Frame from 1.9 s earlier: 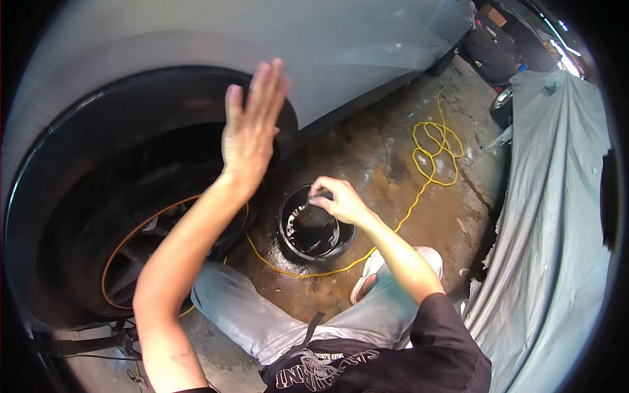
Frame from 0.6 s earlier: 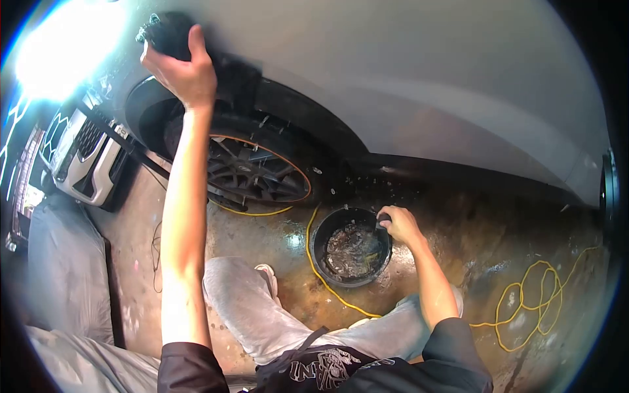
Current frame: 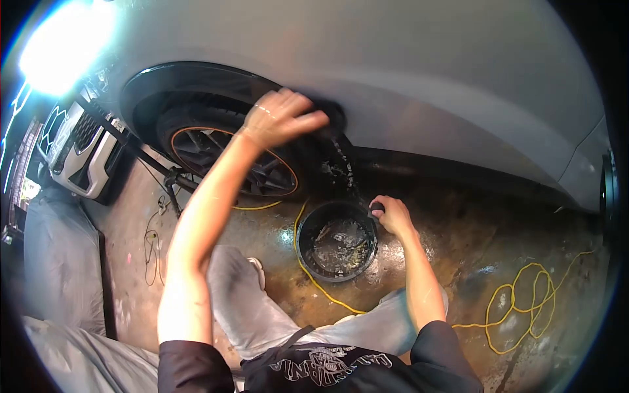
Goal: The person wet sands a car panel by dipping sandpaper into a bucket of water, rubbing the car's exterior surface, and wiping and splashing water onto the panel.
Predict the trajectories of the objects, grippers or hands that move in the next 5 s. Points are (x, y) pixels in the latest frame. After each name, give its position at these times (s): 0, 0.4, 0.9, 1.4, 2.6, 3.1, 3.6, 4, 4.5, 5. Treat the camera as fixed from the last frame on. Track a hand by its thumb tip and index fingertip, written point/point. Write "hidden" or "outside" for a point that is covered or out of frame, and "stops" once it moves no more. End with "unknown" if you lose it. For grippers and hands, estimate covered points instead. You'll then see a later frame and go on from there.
folded gray sandpaper: (376, 208) (374, 209) (394, 217) hidden (354, 143) (336, 117) (330, 110) (324, 103) (317, 95) (361, 143)
black wet sponge: (320, 112) (162, 6) (354, 182) hidden (329, 245) (329, 246) (330, 249) (331, 247) stops
left hand: (305, 118)/(320, 117) (167, 23)/outside (342, 191)/(354, 188) (322, 230)/(333, 216) (323, 235)/(334, 224) (321, 230)/(330, 217) (325, 234)/(335, 222) (323, 234)/(333, 222) (330, 236)/(341, 224) (329, 233)/(339, 221)
right hand: (375, 214)/(374, 205) (374, 214)/(370, 202) (392, 220)/(390, 211) (352, 241)/(360, 237) (350, 132)/(351, 134) (326, 110)/(330, 113) (275, 65)/(280, 72) (304, 76)/(302, 83) (309, 85)/(304, 90) (354, 128)/(360, 129)

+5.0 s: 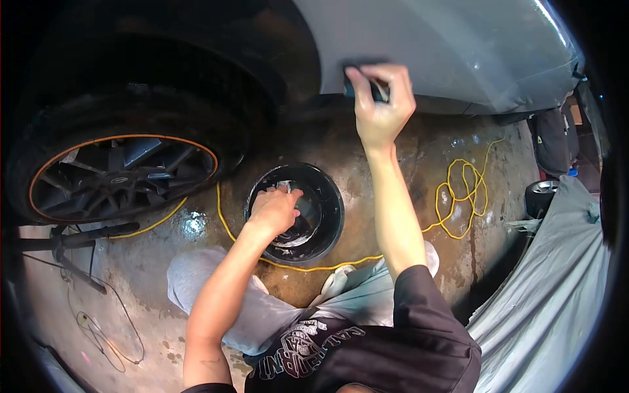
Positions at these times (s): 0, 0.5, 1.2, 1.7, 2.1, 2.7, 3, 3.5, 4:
folded gray sandpaper: (366, 90) (347, 96) (373, 106) (380, 164) (385, 167) (378, 128) (355, 127) (358, 107) (333, 102)
left hand: (296, 213)/(298, 192) (302, 216)/(305, 194) (301, 212)/(306, 192) (321, 108)/(325, 44) (317, 118)/(349, 80) (344, 10)/(437, 9) (417, 28)/(469, 27) (413, 15)/(457, 25) (423, 26)/(465, 44)
right hand: (346, 69)/(363, 72) (331, 80)/(348, 88) (363, 99)/(372, 101) (380, 164)/(385, 166) (383, 164)/(390, 165) (375, 122)/(368, 118) (350, 121)/(352, 120) (346, 93)/(358, 99) (331, 99)/(338, 96)

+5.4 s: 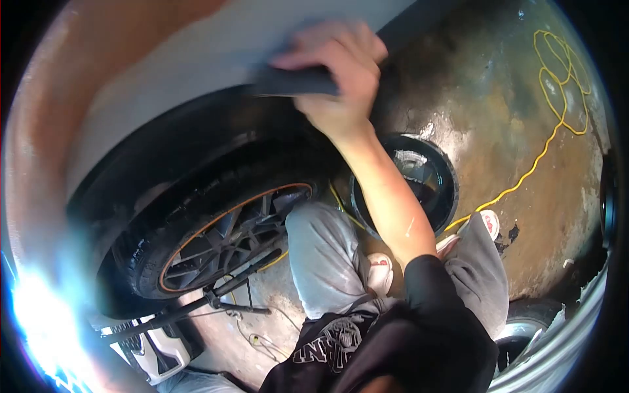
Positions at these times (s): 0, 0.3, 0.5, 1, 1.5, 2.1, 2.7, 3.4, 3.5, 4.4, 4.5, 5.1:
folded gray sandpaper: (295, 82) (312, 85) (318, 85) (393, 74) (358, 61) (330, 94) (343, 76) (340, 86) (318, 84) (336, 79) (334, 76) (338, 80)
right hand: (283, 71)/(283, 61) (302, 78)/(301, 72) (312, 78)/(309, 70) (374, 63)/(382, 59) (355, 57)/(354, 49) (334, 87)/(333, 83) (337, 67)/(337, 65) (326, 77)/(330, 67) (306, 78)/(310, 69) (317, 69)/(325, 61) (322, 68)/(329, 62) (306, 78)/(325, 69)

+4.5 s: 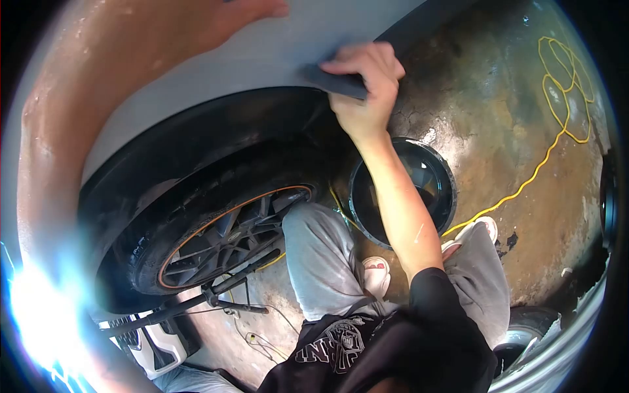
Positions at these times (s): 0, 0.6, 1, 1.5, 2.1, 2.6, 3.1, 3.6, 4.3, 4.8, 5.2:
folded gray sandpaper: (333, 82) (337, 86) (321, 84) (286, 82) (260, 94) (336, 88) (367, 62) (338, 94) (410, 75) (351, 122) (365, 103)
left hand: outside outside outside outside outside outside outside outside outside (302, 156)/(313, 113) (349, 132)/(332, 108)
right hand: (321, 73)/(328, 68) (305, 84)/(324, 75) (301, 74)/(309, 67) (269, 76)/(278, 63) (249, 88)/(255, 73) (328, 77)/(338, 73) (359, 60)/(359, 53) (340, 80)/(338, 77) (399, 71)/(395, 71) (365, 143)/(357, 119) (401, 144)/(405, 85)

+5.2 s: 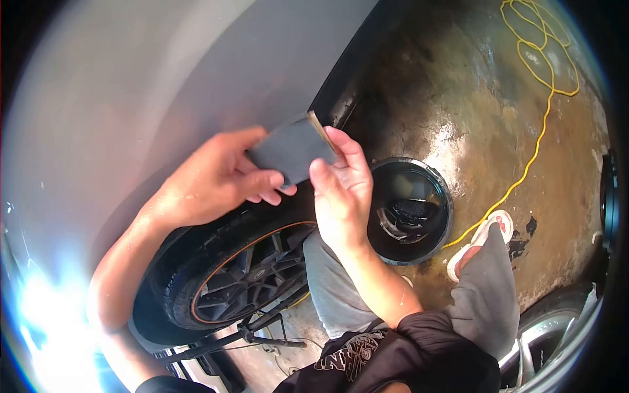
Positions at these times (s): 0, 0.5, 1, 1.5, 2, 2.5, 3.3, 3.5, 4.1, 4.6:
folded gray sandpaper: (293, 150) (299, 197) (334, 136) (298, 121) (286, 142) (292, 132) (308, 99) (315, 87) (318, 79) (313, 86)
left hand: (286, 174)/(278, 158) (275, 190)/(276, 176) (244, 124)/(262, 117) (227, 107)/(244, 102) (229, 100)/(244, 95) (230, 97)/(244, 92) (241, 103)/(253, 98) stops
right hand: (318, 172)/(325, 125) (285, 208)/(295, 188) (335, 145)/(321, 139) (287, 138)/(304, 111) (283, 159)/(291, 133) (288, 151)/(295, 125) (300, 120)/(313, 96) (308, 106)/(321, 80) (315, 94)/(324, 75) (307, 103)/(319, 82)

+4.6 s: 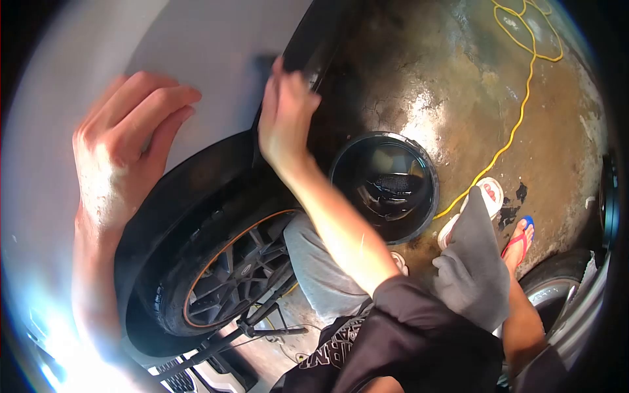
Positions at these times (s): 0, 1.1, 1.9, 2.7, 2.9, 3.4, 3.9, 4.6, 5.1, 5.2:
folded gray sandpaper: (267, 68) (278, 54) (273, 66) (239, 173) (251, 179) (307, 103) (261, 109) (262, 108) (314, 10) hidden
left hand: (179, 105)/(186, 98) (182, 107)/(187, 99) (186, 113)/(184, 114) (211, 169)/(199, 162) (219, 183)/(222, 179) (193, 117)/(201, 106) (174, 101)/(186, 97) (177, 100)/(191, 96) (184, 111)/(190, 107) (184, 108)/(190, 104)
right hand: (264, 87)/(274, 63) (271, 73)/(282, 49) (273, 76)/(281, 53) (227, 198)/(216, 158) (234, 205)/(240, 180) (292, 101)/(295, 86) (250, 117)/(259, 91) (250, 128)/(255, 101) (313, 15)/(315, 12) outside

